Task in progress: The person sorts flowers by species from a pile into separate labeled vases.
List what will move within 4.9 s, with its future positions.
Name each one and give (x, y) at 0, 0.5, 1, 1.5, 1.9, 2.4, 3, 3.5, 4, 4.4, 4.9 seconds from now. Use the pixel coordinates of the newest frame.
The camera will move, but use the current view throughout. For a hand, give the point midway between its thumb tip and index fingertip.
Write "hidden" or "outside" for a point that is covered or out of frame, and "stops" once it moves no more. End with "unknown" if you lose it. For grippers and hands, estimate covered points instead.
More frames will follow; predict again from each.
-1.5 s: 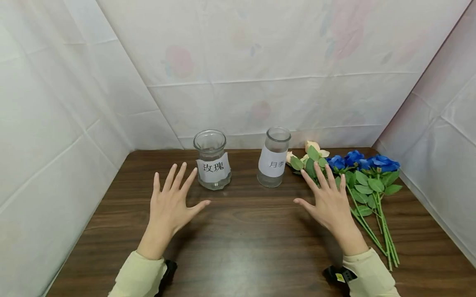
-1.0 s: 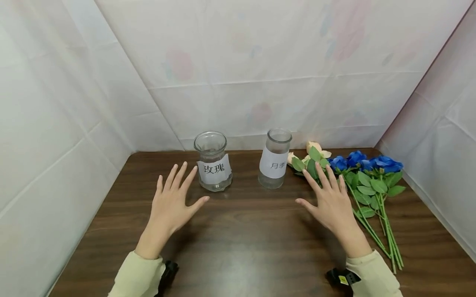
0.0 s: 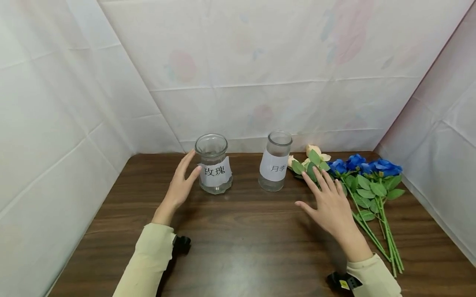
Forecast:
right hand: (293, 188) (297, 184) (298, 183) (313, 180) (331, 181) (333, 191) (319, 192) (316, 196) stops

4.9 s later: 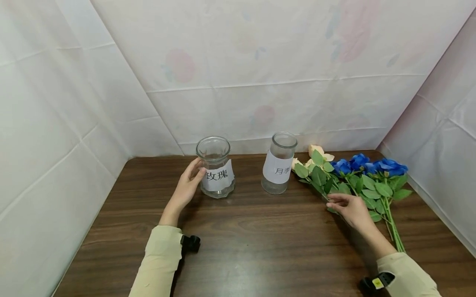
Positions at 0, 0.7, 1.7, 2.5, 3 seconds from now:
blue rose: (385, 195) (385, 195) (385, 195) (403, 187) (398, 170)
right hand: (323, 201) (357, 205) (387, 213) (393, 203) (378, 185)

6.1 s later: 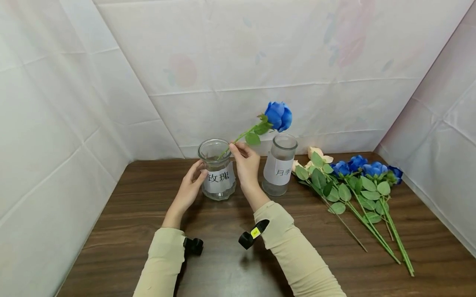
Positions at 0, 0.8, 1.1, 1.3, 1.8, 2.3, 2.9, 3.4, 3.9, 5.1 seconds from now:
blue rose: (355, 195) (355, 195) (355, 195) (355, 195) (355, 195) (355, 195) (355, 195) (355, 195) (360, 195) (381, 190)
right hand: (224, 144) (226, 147) (231, 156) (239, 163) (282, 173) (332, 180) (362, 188) (360, 197) (352, 199) (368, 185)

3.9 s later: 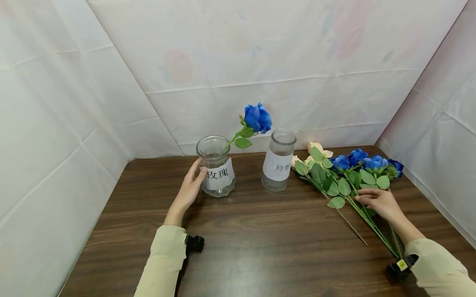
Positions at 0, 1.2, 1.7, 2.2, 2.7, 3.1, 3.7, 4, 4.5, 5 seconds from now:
blue rose: (356, 191) (375, 185) (371, 172) (347, 164) (314, 147) (295, 134) (266, 124) (253, 133) (241, 131) (229, 128)
right hand: (352, 194) (368, 180) (366, 172) (340, 167) (307, 150) (284, 135) (251, 130) (238, 138) (226, 137) (219, 135)

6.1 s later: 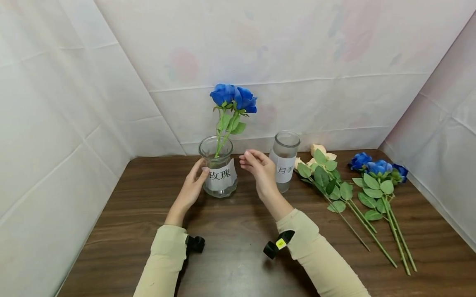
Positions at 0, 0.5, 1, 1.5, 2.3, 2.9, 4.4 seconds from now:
right hand: (239, 152) (261, 170) (292, 177) (337, 187) (394, 198) unknown

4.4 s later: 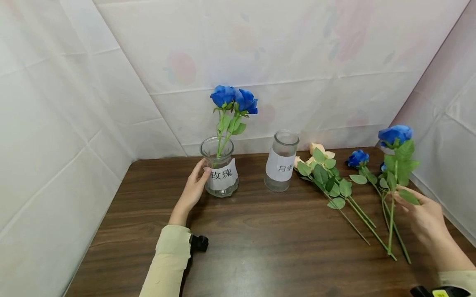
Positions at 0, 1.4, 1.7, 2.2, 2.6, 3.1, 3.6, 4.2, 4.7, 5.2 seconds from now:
blue rose: hidden (337, 139) (327, 126) (310, 109) (295, 99) (270, 102) (245, 121) (242, 125) (236, 126) (237, 132)

